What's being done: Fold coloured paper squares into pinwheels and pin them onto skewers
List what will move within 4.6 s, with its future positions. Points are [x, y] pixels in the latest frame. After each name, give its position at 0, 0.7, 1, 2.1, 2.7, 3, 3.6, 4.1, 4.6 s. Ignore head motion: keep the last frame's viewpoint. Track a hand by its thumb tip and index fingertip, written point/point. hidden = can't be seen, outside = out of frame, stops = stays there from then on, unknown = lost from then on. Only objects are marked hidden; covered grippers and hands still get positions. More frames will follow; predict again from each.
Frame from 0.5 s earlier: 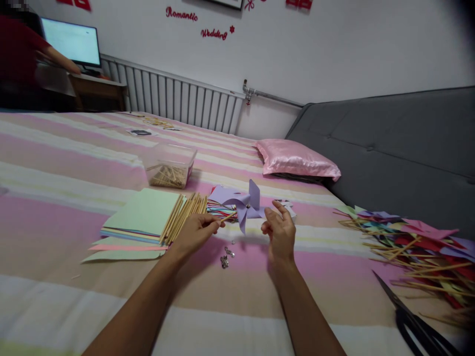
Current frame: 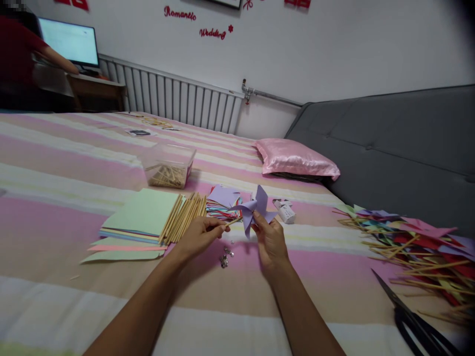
purple pinwheel on a skewer: [254, 210] [253, 208] [231, 191] [233, 255] [301, 252] [390, 221] outside outside [473, 266]
left hand: [227, 227]/[230, 233] [230, 228]/[233, 232] [222, 225]/[226, 224] [215, 336]/[220, 321] [216, 319]/[221, 306] [220, 313]/[220, 303] [224, 312]/[221, 302] [226, 312]/[222, 302] [227, 317]/[222, 308]
right hand: [254, 212]/[257, 213] [262, 210]/[257, 211] [253, 228]/[256, 221] [208, 347]/[205, 331] [242, 323]/[235, 319] [374, 301]/[365, 304] outside [441, 282]/[440, 284] outside/[474, 286]

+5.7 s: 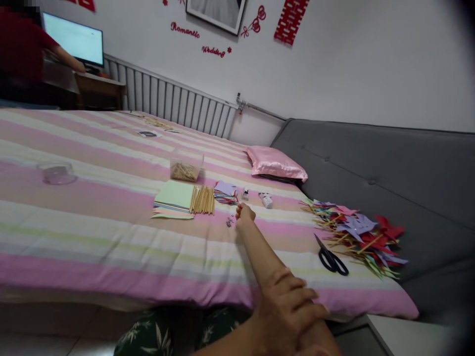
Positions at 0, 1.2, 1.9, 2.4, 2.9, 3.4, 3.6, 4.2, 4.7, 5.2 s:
small stack of cut paper squares: [226, 190] [221, 189] [224, 187] [247, 174] [258, 213] stops
purple paper square with diagonal cuts: [226, 188] [221, 187] [224, 186] [247, 173] [258, 211] [256, 215] [256, 215] [255, 212] [263, 207] [266, 194]
left hand: outside/[329, 311] [238, 243]/[231, 230] [236, 241]/[230, 230] [236, 239]/[230, 228] [240, 236]/[237, 224] [244, 232]/[242, 224] [244, 230]/[241, 222] [246, 217]/[245, 211] [244, 216]/[241, 216] [240, 214]/[240, 217]
right hand: [238, 201]/[238, 203] [221, 194]/[225, 188] [230, 191]/[228, 190] [249, 181]/[246, 179] [263, 216]/[262, 215] [259, 203]/[259, 197] [253, 209]/[252, 204] [256, 220]/[255, 217] [267, 203]/[265, 205] [273, 192]/[271, 192]

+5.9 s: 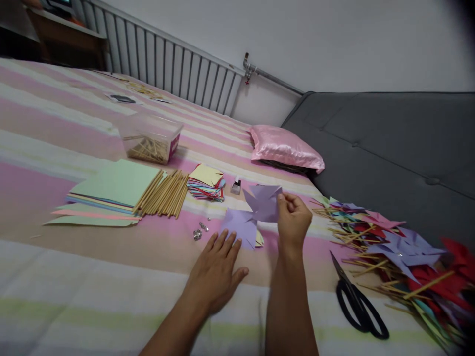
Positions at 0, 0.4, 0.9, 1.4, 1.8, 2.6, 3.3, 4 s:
purple paper square with diagonal cuts: [263, 203] [278, 189] [180, 223] [153, 238] [158, 243] [169, 245] [171, 247] [174, 247]
left hand: [248, 268]/[243, 241] [246, 264]/[242, 235] [146, 210]/[174, 210] [161, 230]/[169, 228] [167, 234]/[172, 237] [176, 236]/[186, 242] [178, 241]/[175, 252] [184, 245]/[184, 249]
right hand: [280, 194]/[280, 195] [296, 194]/[299, 192] [208, 228]/[204, 232] [186, 244]/[180, 239] [183, 247]/[182, 248] [185, 239]/[196, 242] stops

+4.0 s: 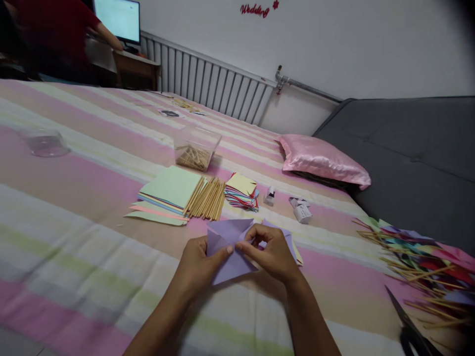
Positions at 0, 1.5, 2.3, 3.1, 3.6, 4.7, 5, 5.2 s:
purple paper square with diagonal cuts: [232, 247] [227, 249] [212, 234] [223, 233] [226, 234] [232, 240] [235, 252] [235, 259]
left hand: [238, 247]/[234, 251] [232, 244]/[230, 244] [216, 228]/[212, 227] [228, 233]/[224, 232] [232, 235]/[228, 236] [236, 239]/[232, 240] [235, 242]/[231, 254] [239, 258]/[235, 262]
right hand: [237, 243]/[245, 248] [244, 232]/[246, 223] [229, 253]/[224, 247] [233, 236]/[239, 244] [232, 234]/[243, 244] [239, 238]/[246, 218] [242, 252]/[242, 227] [239, 260]/[237, 231]

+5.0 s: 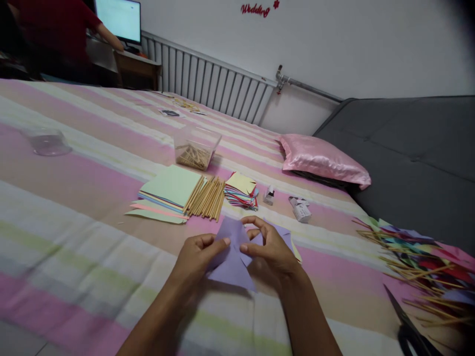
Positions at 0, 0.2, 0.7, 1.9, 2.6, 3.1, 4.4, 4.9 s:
purple paper square with diagonal cuts: [233, 249] [233, 256] [232, 254] [210, 231] [218, 233] [222, 233] [223, 235] [227, 237]
left hand: [233, 240]/[229, 251] [238, 255]/[234, 259] [235, 250]/[233, 251] [214, 226]/[209, 224] [225, 232]/[221, 233] [227, 233]/[224, 237] [227, 235]/[222, 235] [232, 234]/[228, 232]
right hand: [240, 249]/[241, 225] [237, 257]/[236, 229] [240, 248]/[240, 215] [239, 244]/[236, 233] [230, 242]/[232, 243] [231, 235]/[236, 240] [230, 235]/[236, 241] [233, 234]/[246, 210]

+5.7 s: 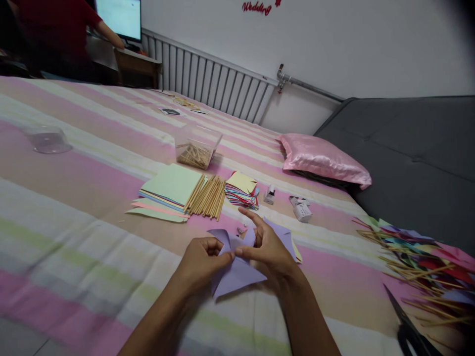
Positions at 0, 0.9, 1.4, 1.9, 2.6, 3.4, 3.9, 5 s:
purple paper square with diagonal cuts: [234, 256] [211, 231] [217, 230] [220, 230] [225, 230] [211, 228] [214, 229] [216, 230]
left hand: [237, 256]/[232, 260] [216, 227]/[213, 231] [222, 229]/[220, 235] [225, 230]/[223, 235] [228, 234]/[226, 239] [212, 229]/[209, 236] [215, 230]/[212, 237] [218, 230]/[215, 238]
right hand: [235, 252]/[240, 210] [227, 249]/[220, 238] [224, 243]/[227, 245] [227, 235]/[233, 241] [230, 238]/[233, 243] [239, 246]/[236, 235] [250, 234]/[239, 229] [252, 235]/[243, 230]

